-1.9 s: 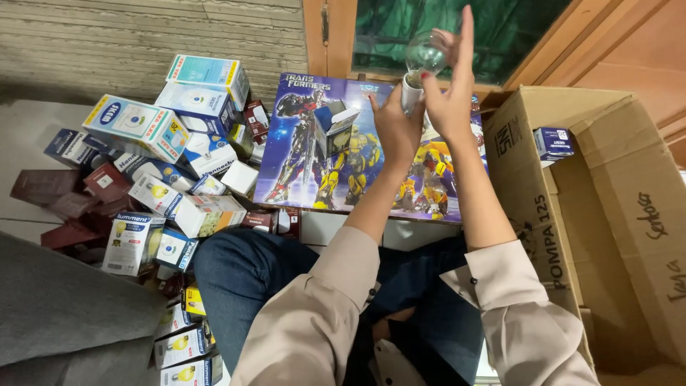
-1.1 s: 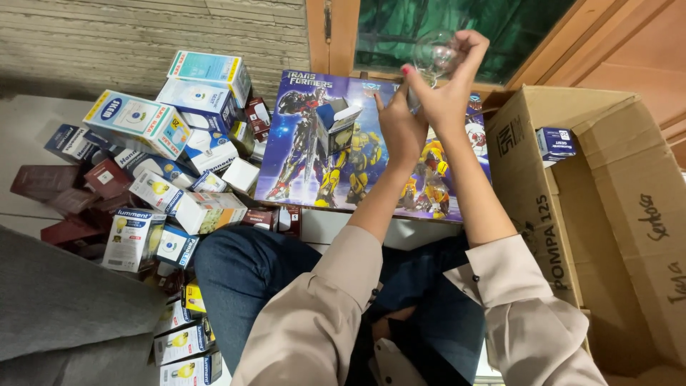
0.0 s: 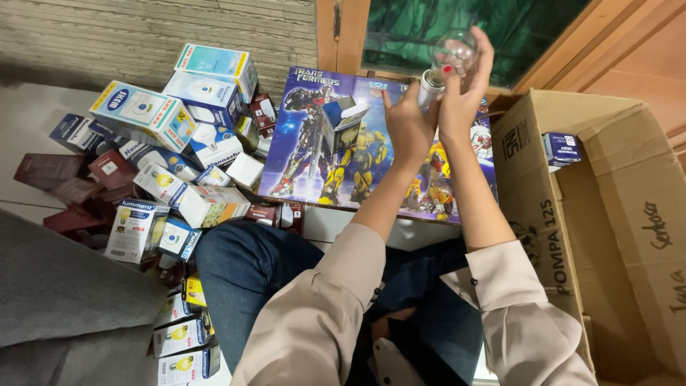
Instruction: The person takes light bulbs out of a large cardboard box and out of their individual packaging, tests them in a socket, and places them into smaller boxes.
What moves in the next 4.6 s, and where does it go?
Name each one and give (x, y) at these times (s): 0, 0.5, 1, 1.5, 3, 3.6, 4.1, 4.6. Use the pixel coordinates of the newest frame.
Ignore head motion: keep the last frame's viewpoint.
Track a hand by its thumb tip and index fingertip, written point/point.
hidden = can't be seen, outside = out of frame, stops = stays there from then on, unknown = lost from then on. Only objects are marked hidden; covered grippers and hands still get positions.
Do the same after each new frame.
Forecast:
clear glass light bulb: (453, 54) (500, 28) (435, 117) (423, 130) (410, 179) hidden hidden hidden
Lumment bulb box with yellow bulb picture: (345, 125) (345, 125) (345, 125) (356, 127) (405, 192) (405, 186) (409, 186) (410, 182)
left hand: (441, 98)/(429, 89) (452, 108)/(405, 71) (360, 133)/(316, 88) (362, 148)/(358, 111) (397, 201)/(397, 166) (399, 198)/(400, 153) (408, 196)/(405, 173) (403, 172)/(395, 169)
right hand: (447, 77)/(475, 28) (517, 34)/outside (462, 114)/(465, 90) (444, 128)/(447, 105) (416, 200)/(411, 162) (415, 188)/(407, 172) (418, 202)/(417, 183) (423, 166)/(421, 160)

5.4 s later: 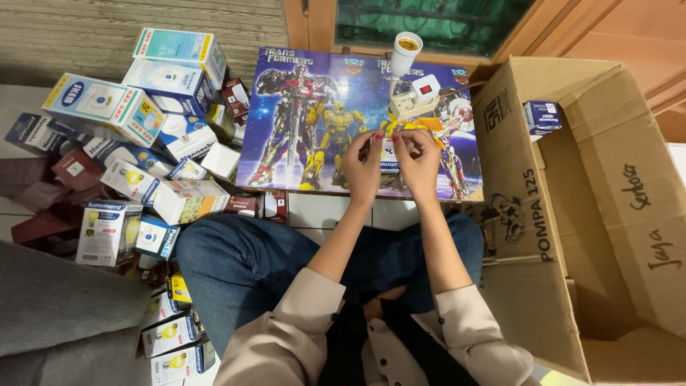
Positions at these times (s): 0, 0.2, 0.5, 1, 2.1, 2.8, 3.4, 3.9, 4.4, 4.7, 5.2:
Lumment bulb box with yellow bulb picture: (389, 157) (388, 156) (388, 155) (390, 157) (378, 169) (384, 164) (389, 161) (385, 159) (390, 158) (387, 161) (435, 156)
left hand: (377, 136)/(381, 132) (378, 137)/(381, 131) (381, 136)/(382, 131) (378, 138)/(381, 133) (347, 145)/(370, 131) (371, 162)/(373, 129) (385, 163)/(368, 129) (390, 165)/(376, 129) (384, 158)/(376, 127) (380, 160)/(374, 132) (427, 145)/(421, 123)
right hand: (395, 139)/(393, 135) (393, 139)/(393, 135) (393, 139)/(392, 136) (394, 142)/(395, 133) (403, 142)/(383, 139) (406, 146)/(399, 145) (406, 148)/(402, 136) (405, 153)/(403, 132) (395, 145)/(401, 123) (390, 148)/(393, 132) (441, 144)/(436, 120)

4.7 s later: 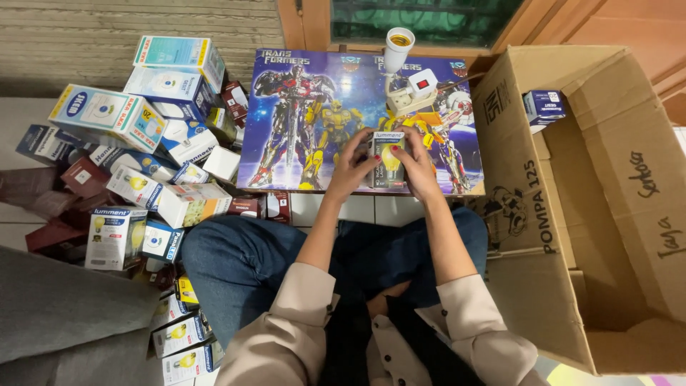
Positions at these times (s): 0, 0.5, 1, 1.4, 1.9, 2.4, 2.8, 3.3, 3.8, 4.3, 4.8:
Lumment bulb box with yellow bulb picture: (388, 160) (436, 155) (632, 117) (575, 134) (549, 135) (549, 134) (539, 129) stops
left hand: (381, 159)/(374, 131) (426, 143)/(420, 121) (513, 165)/(506, 138) (492, 165)/(493, 149) (481, 157)/(496, 160) (488, 156)/(505, 161) (489, 156)/(507, 162) (464, 164)/(476, 157) (316, 163)/(321, 149) (321, 170)/(325, 153) (329, 173)/(333, 154)
right hand: (390, 147)/(393, 131) (440, 142)/(435, 118) (644, 115)/(672, 89) (572, 147)/(588, 121) (544, 153)/(555, 122) (538, 153)/(559, 130) (552, 151)/(583, 129) (614, 102)/(640, 74) (388, 170)/(373, 152) (327, 188)/(325, 159) (337, 185)/(333, 159)

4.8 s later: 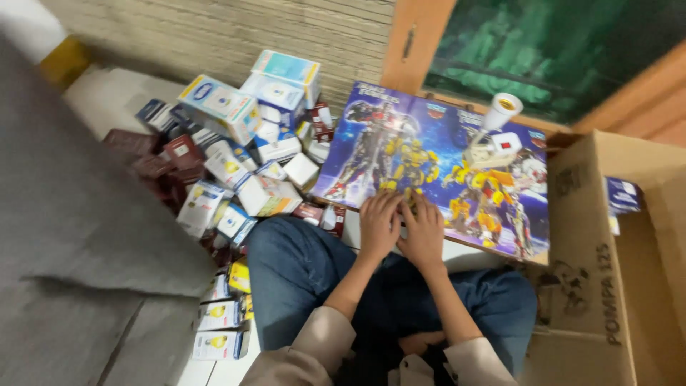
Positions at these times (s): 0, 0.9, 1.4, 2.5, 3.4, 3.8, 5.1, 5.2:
dark blue PanaLED bulb box: (236, 224) (236, 224) (246, 225) (371, 240) (468, 176) stops
left hand: (396, 212)/(404, 196) (262, 258)/(250, 249) (249, 230)/(248, 236) (349, 240)/(351, 227) (463, 207)/(447, 161) (454, 195)/(444, 163) (452, 197)/(447, 169) (452, 200)/(447, 169)
right hand: (397, 224)/(401, 200) (412, 235)/(414, 210) (410, 235)/(411, 209) (374, 248)/(384, 218) (435, 197)/(485, 180) (459, 200)/(479, 178) (452, 201)/(483, 176) (464, 200)/(489, 175)

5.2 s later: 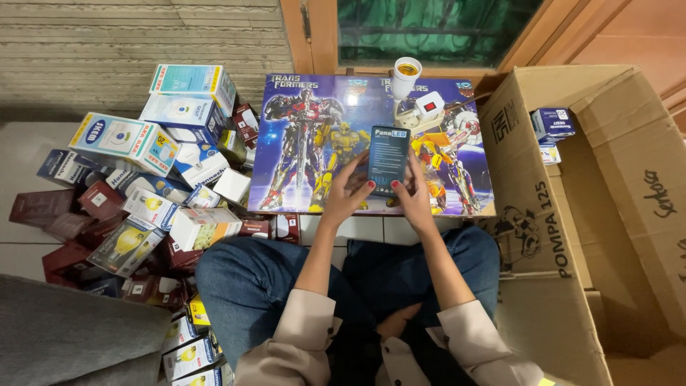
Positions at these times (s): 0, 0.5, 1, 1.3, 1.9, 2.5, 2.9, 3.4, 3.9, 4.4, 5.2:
dark blue PanaLED bulb box: (388, 161) (382, 162) (388, 172) (386, 169) (384, 174) (378, 174) (378, 173) (378, 175) (377, 172) stops
right hand: (392, 179)/(411, 147) (394, 179)/(415, 143) (390, 194)/(394, 156) (393, 200)/(387, 175) (396, 180)/(377, 165) (400, 173)/(372, 165) (404, 172)/(373, 165) (400, 171)/(369, 165) (399, 171)/(367, 173) (398, 169)/(370, 171) (404, 171)/(386, 168)

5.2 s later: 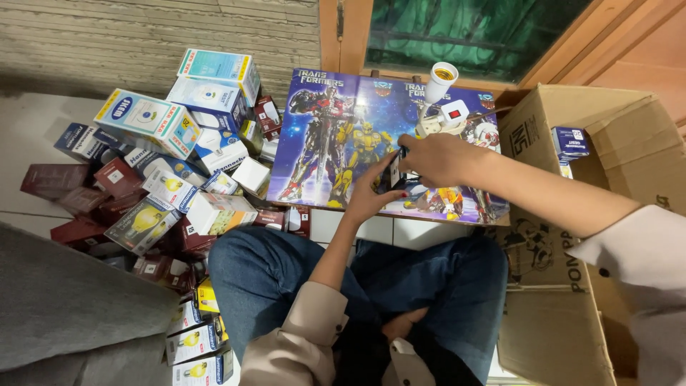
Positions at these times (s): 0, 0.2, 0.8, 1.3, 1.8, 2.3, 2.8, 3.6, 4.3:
dark blue PanaLED bulb box: (397, 176) (398, 176) (414, 175) (422, 176) (419, 183) (421, 183) (416, 187) (413, 188) (411, 194)
left hand: (408, 193)/(397, 153) (408, 192)/(396, 152) (410, 195)/(397, 156) (418, 189)/(398, 148) (407, 183)/(410, 148) (427, 174)/(410, 148) (390, 159)/(399, 142) (380, 168)/(395, 156) (390, 179)/(392, 140)
right hand: (429, 176)/(410, 172) (426, 171)/(410, 171) (417, 162)/(418, 129) (413, 183)/(427, 143) (447, 174)/(443, 143) (463, 181)/(450, 160) (448, 178)/(433, 167) (407, 179)/(420, 170) (419, 170)/(430, 154)

